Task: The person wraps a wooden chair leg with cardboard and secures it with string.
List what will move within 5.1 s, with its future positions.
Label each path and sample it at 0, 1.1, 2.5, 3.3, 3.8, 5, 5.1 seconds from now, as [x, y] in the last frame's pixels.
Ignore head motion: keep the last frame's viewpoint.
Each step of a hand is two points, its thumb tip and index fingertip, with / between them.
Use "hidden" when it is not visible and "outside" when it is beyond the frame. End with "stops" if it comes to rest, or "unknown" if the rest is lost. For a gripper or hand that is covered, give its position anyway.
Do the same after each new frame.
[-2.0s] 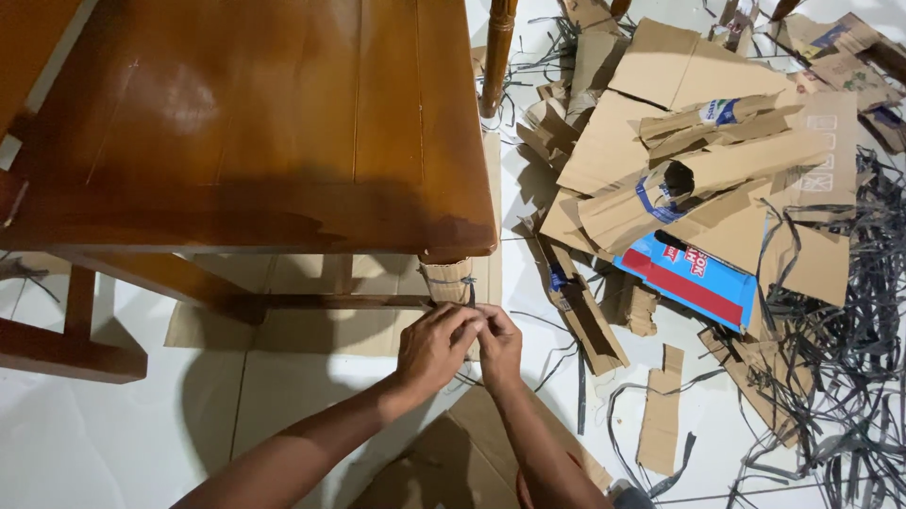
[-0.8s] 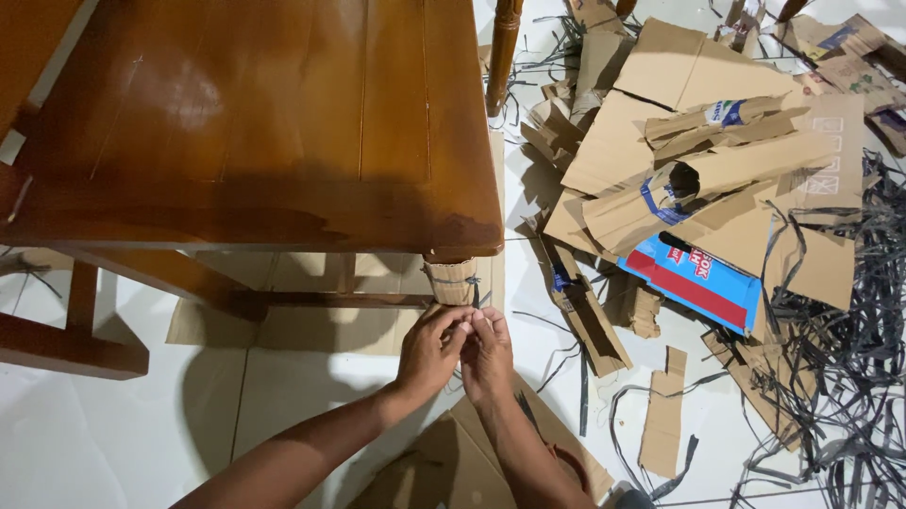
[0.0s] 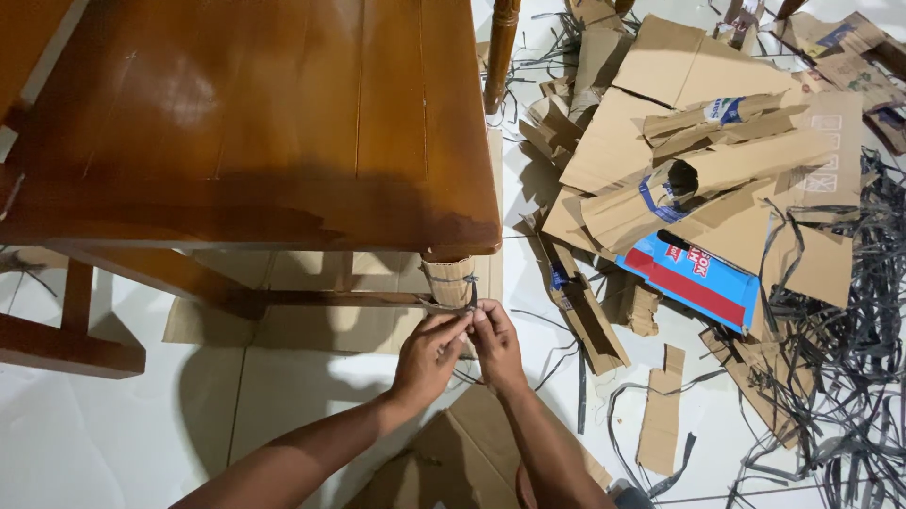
thin black plastic string: [473, 311] [470, 309] [479, 304] [478, 318] [475, 324] [459, 327] [474, 313]
left hand: [462, 336]/[473, 315] [463, 315]/[462, 312] [465, 313]/[462, 312] [482, 313]/[483, 319] [473, 311]/[468, 319] [444, 342]/[436, 309] [449, 342]/[440, 326]
right hand: [477, 312]/[469, 309] [475, 314]/[470, 311] [492, 293]/[502, 298] [483, 324]/[478, 329] [482, 330]/[476, 333] [477, 337]/[478, 310] [512, 337]/[509, 321]

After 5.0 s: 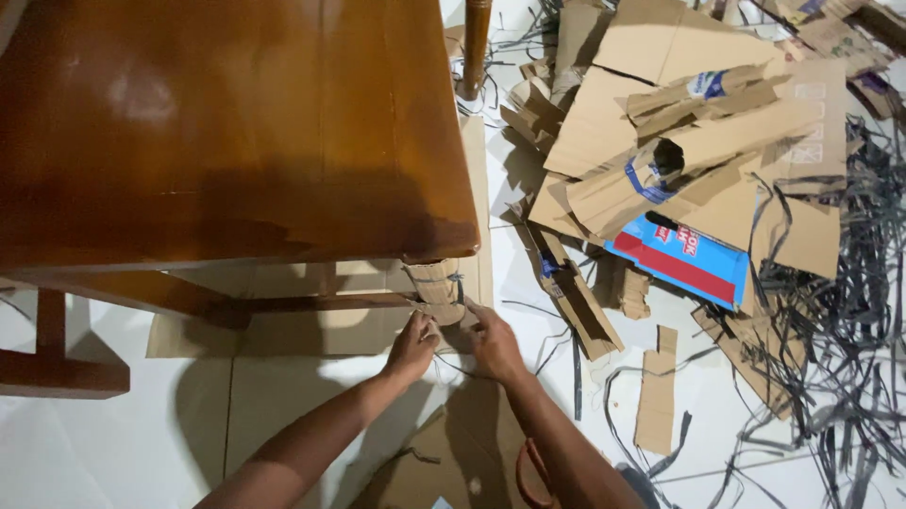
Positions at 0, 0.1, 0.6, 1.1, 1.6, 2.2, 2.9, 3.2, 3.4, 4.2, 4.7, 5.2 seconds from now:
thin black plastic string: [450, 324] [464, 308] [503, 356] [494, 374] [501, 368] [491, 359] [441, 353] [446, 302] [446, 304] [453, 347] [465, 318] [464, 319]
folded cardboard strip with small blue label: [565, 283] [565, 283] [565, 283] [535, 289] [535, 286] [574, 279] stops
left hand: [436, 340]/[425, 306] [441, 339]/[431, 323] [493, 368]/[496, 361] [505, 379]/[489, 390] [488, 360]/[490, 366] [475, 359]/[479, 362] [416, 333]/[415, 324] [421, 327]/[417, 303] [424, 315]/[423, 302] [436, 339]/[435, 337] [459, 319]/[462, 326] [463, 326]/[463, 330]
right hand: [469, 333]/[468, 306] [504, 330]/[500, 314] [530, 340]/[523, 330] [485, 396]/[491, 379] [518, 392]/[511, 384] [520, 328]/[512, 319] [557, 297]/[554, 300] [468, 288]/[463, 291] [459, 294]/[453, 293] [475, 318]/[473, 326] [468, 330]/[465, 334] [462, 336]/[457, 346]

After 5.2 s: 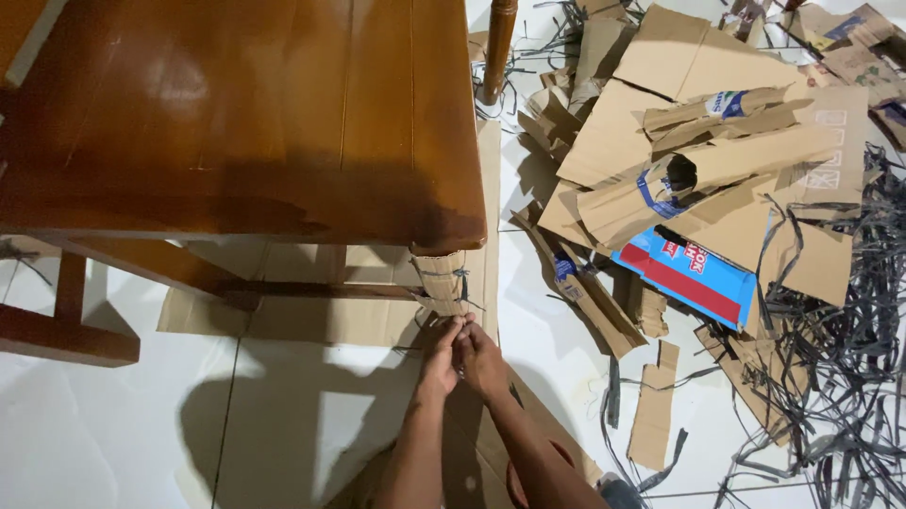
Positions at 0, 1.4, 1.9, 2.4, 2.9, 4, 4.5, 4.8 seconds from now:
thin black plastic string: [466, 317] [466, 324] [464, 324] [446, 321] [456, 316] [464, 321] stops
right hand: [463, 332]/[457, 342] [469, 323]/[474, 336] [465, 337]/[464, 343] [432, 344]/[437, 351] [466, 325]/[466, 330] [470, 318]/[477, 328] [468, 326]/[467, 328] [467, 329]/[463, 328]

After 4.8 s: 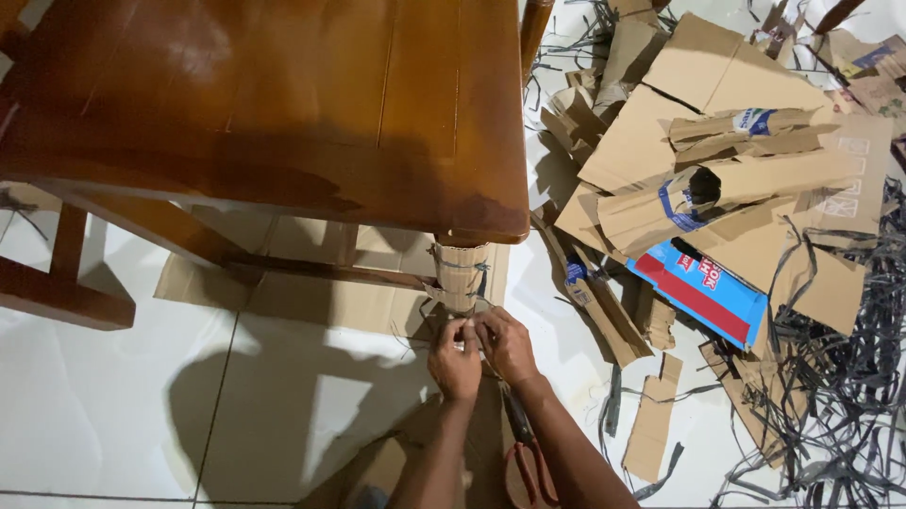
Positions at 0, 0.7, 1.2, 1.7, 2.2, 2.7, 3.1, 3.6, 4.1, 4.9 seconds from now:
thin black plastic string: [471, 318] [471, 315] [475, 315] [474, 321] [470, 319] [476, 312] [476, 315] [477, 311] [480, 302] [482, 302]
right hand: [476, 324]/[472, 323] [474, 316]/[475, 315] [477, 316]/[476, 318] [485, 320]/[482, 331] [484, 294]/[486, 301] [487, 292]/[489, 290] [489, 297]/[488, 295] [477, 304]/[479, 305] [483, 303]/[484, 302] [483, 312]/[484, 300]

